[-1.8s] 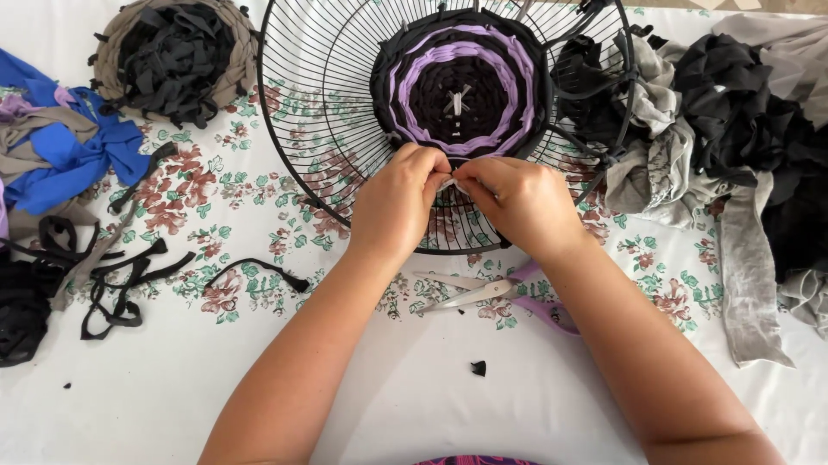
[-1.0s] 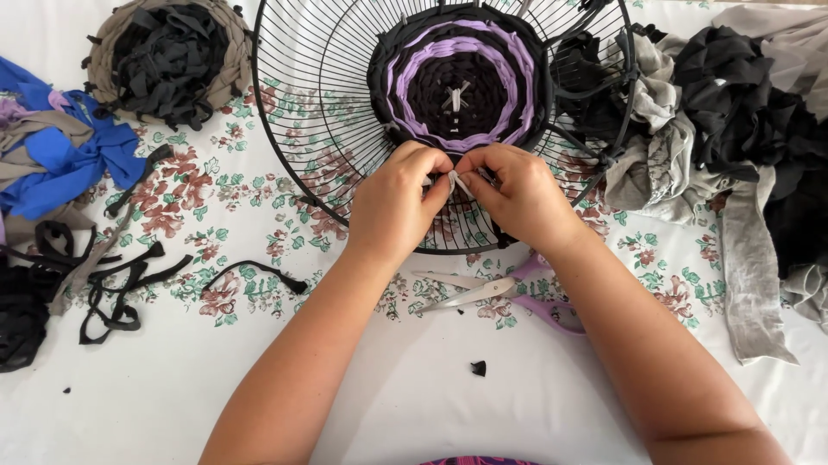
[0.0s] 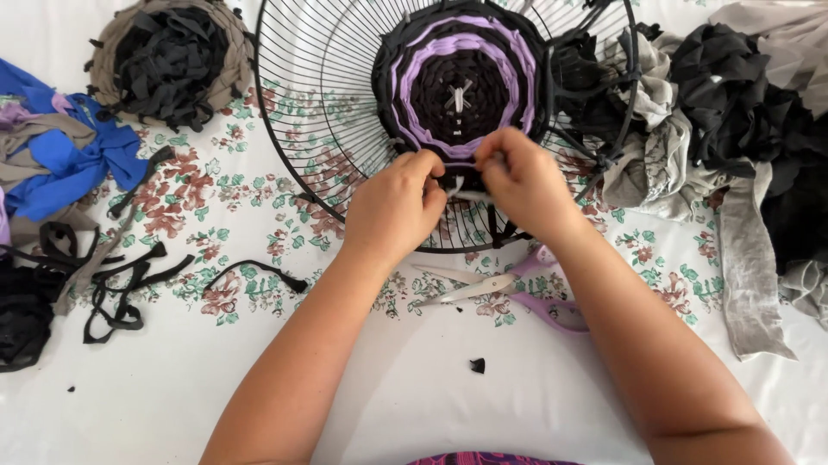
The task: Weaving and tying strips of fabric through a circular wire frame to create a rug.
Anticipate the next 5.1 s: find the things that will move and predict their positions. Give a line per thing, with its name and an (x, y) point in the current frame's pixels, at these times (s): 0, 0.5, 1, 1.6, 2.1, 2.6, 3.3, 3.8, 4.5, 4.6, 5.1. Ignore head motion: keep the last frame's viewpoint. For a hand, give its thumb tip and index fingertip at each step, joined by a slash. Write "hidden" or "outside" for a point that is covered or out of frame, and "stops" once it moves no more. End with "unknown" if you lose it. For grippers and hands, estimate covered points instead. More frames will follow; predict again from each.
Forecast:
round wire frame with black and purple weaving: (455, 81) (457, 88) (453, 85) (441, 82) stops
thin white fabric strip: (462, 187) (463, 185) (459, 180) (440, 182) (435, 166) (427, 142) (461, 159) (464, 149) (445, 165) (441, 164) (460, 182)
left hand: (437, 185)/(434, 176) (435, 180)/(423, 189) (435, 169)/(431, 183) (433, 161)/(435, 191) (424, 157)/(424, 173) (413, 137)/(432, 139) (453, 174)/(462, 172) (399, 146)/(409, 160) (454, 177)/(455, 188) (452, 174)/(452, 191) (454, 187)/(452, 184)
right hand: (485, 165)/(486, 161) (502, 187)/(502, 184) (494, 194)/(498, 193) (478, 190)/(463, 178) (471, 194)/(449, 176) (476, 161)/(467, 145) (473, 167)/(467, 157) (513, 127)/(500, 146) (464, 184)/(465, 152) (462, 192)/(456, 173) (468, 177)/(465, 170)

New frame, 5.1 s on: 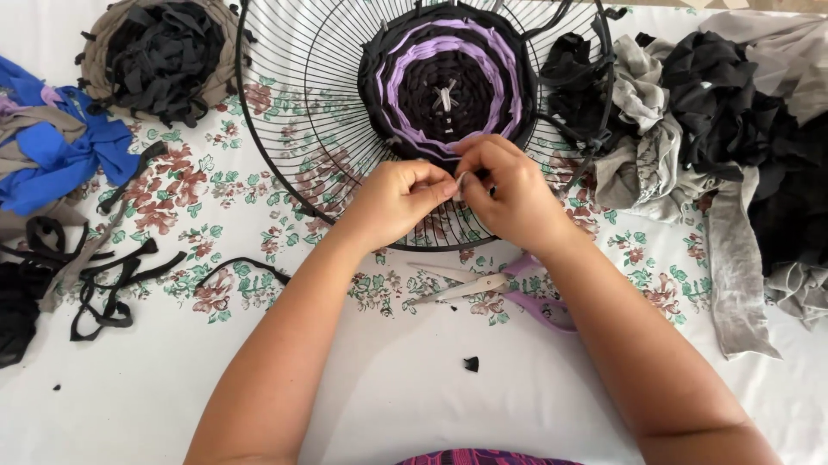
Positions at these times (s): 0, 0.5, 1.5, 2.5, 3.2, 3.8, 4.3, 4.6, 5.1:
round wire frame with black and purple weaving: (441, 81) (441, 81) (447, 85) (457, 87) (455, 85) (461, 84) (477, 101) (486, 110) (477, 103)
purple-handled scissors: (497, 282) (497, 282) (497, 282) (497, 282) (497, 282) (518, 281) (524, 285) (523, 343) (469, 250)
thin white fabric strip: (459, 183) (468, 167) (443, 169) (465, 161) (449, 197) (428, 180) (442, 178) (411, 174) (406, 172)
left hand: (453, 189)/(450, 186) (439, 170)/(442, 173) (452, 200)/(457, 164) (421, 159)/(423, 166) (444, 170)/(416, 201) (432, 176)/(436, 183) (433, 181)/(422, 181) (397, 168)/(392, 167) (394, 167)/(391, 168)
right hand: (467, 179)/(464, 171) (506, 158)/(506, 165) (464, 184)/(443, 161) (522, 121)/(526, 150) (497, 291)/(469, 274) (549, 308)/(539, 266) (553, 339)/(568, 295) (569, 377)/(566, 361) (514, 286)/(484, 311)

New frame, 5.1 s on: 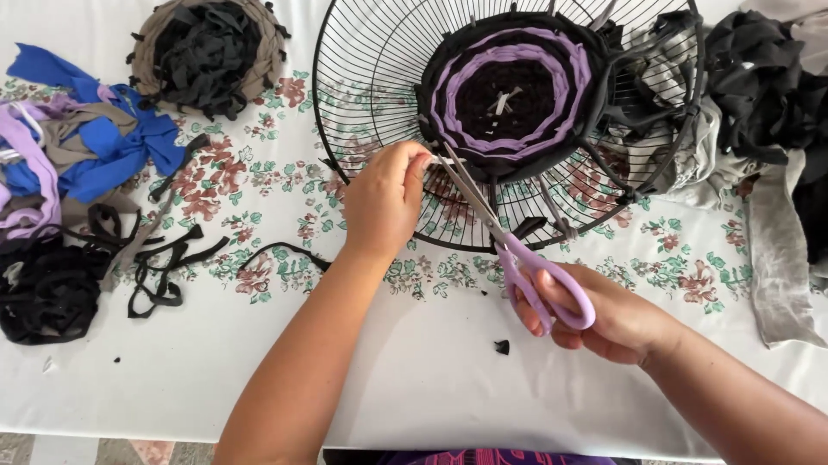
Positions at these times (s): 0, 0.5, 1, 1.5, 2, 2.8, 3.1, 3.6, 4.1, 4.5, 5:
round wire frame with black and purple weaving: (508, 92) (509, 88) (508, 87) (508, 91) (505, 100) (519, 105) (521, 92) (518, 97) (512, 100) (506, 96) (505, 97)
purple-handled scissors: (501, 236) (500, 230) (494, 230) (494, 230) (501, 259) stops
thin white fabric strip: (439, 160) (436, 156) (443, 160) (452, 185) (278, 142) (314, 161) stops
black fabric strip: (494, 207) (494, 207) (494, 207) (494, 207) (494, 207) (506, 226) (492, 221) (504, 223) (487, 218) (487, 218) (480, 221)
left hand: (427, 156)/(423, 156) (424, 157)/(418, 159) (434, 166)/(433, 160) (443, 180)/(447, 177) (291, 128)/(290, 122) (469, 164)/(459, 157) (435, 152)/(432, 134) (496, 223)/(478, 227) (482, 215)/(471, 218) (475, 217)/(467, 220) (470, 220)/(468, 216)
right hand: (547, 271)/(515, 298) (548, 260)/(516, 293) (522, 268)/(509, 284) (514, 263)/(509, 294) (541, 289)/(543, 255) (534, 254)/(521, 238) (526, 263)/(510, 246) (527, 250)/(520, 238) (490, 252)/(498, 246) (494, 243)/(488, 236) (486, 252)/(485, 245)

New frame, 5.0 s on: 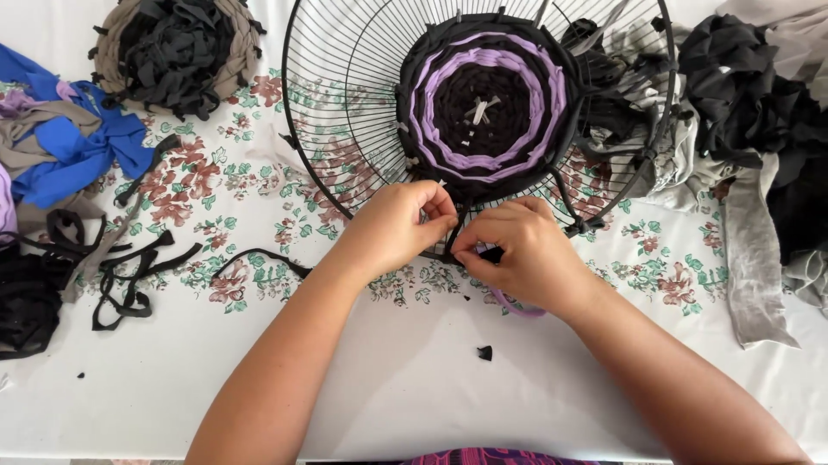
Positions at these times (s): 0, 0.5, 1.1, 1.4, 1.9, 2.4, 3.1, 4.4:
left hand: (450, 226)/(448, 223) (433, 216)/(440, 211) (446, 266)/(442, 247) (448, 265)/(444, 248) (466, 260)/(449, 248) (457, 261)/(442, 249) (463, 253)/(449, 242) (451, 259)/(440, 243)
right hand: (466, 260)/(465, 253) (457, 262)/(452, 250) (467, 254)/(462, 237) (470, 253)/(476, 247) (487, 248)/(487, 239) (478, 260)/(479, 245) (483, 248)/(477, 234) (472, 252)/(473, 241)

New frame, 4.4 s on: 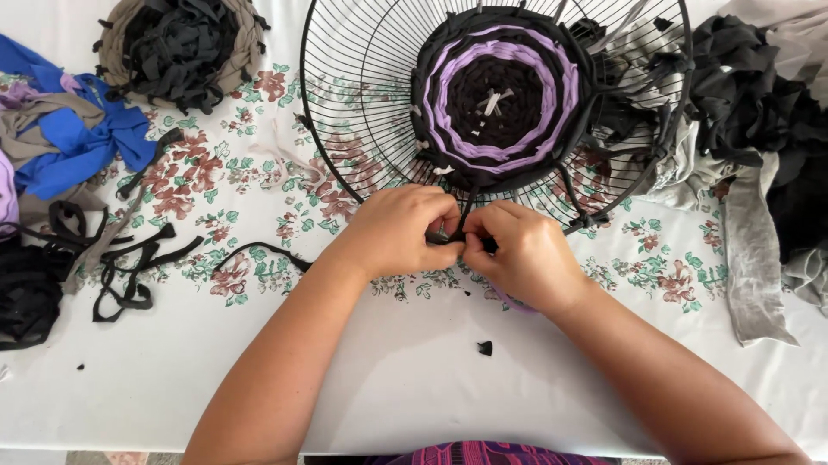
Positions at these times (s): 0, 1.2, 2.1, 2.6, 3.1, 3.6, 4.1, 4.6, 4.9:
right hand: (472, 243)/(474, 231) (474, 239)/(476, 226) (473, 241)/(475, 232) (473, 241)/(473, 229) (464, 245)/(469, 229) (482, 235)/(478, 227) (478, 225)/(470, 220) (470, 227)/(469, 223) (478, 209)/(481, 230)

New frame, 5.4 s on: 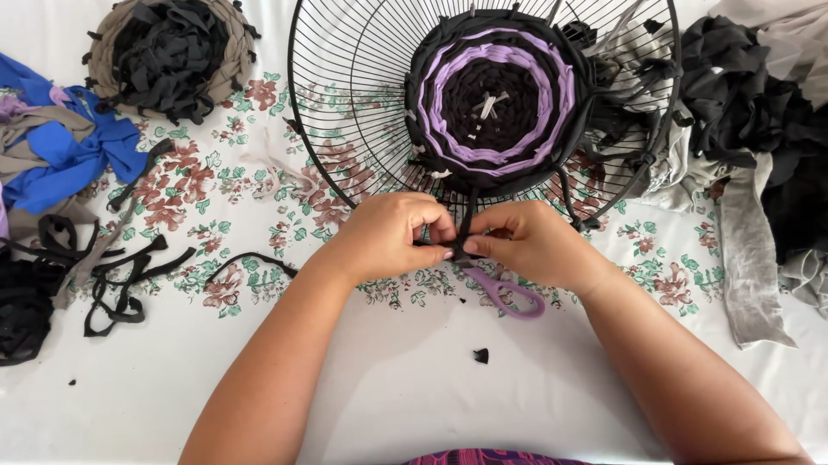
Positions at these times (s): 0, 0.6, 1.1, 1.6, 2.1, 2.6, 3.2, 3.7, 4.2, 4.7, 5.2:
purple-handled scissors: (472, 266) (472, 266) (472, 266) (472, 266) (472, 266) (458, 284) (483, 230) (478, 236) (508, 216) (465, 268) (466, 263)
black fabric strip: (462, 239) (477, 251) (449, 264) (463, 208) (432, 181) (362, 155) (424, 135) (418, 139) (441, 190) (421, 204) (471, 185)
left hand: (448, 256)/(442, 240) (453, 258)/(451, 239) (435, 211)/(435, 193) (458, 219)/(452, 142) (422, 181)/(426, 182) (327, 115)/(335, 118) (409, 145)/(417, 121) (401, 145)/(406, 119) (427, 179)/(448, 158) (392, 137)/(397, 137) (456, 196)/(453, 196)
right hand: (468, 252)/(470, 248) (514, 177)/(505, 215) (459, 236)/(453, 193) (488, 235)/(461, 211) (537, 279)/(532, 261) (508, 304)/(507, 280) (545, 281)/(468, 269) (554, 293)/(476, 296) (526, 267)/(502, 263) (522, 290)/(515, 260) (490, 200)/(489, 184)

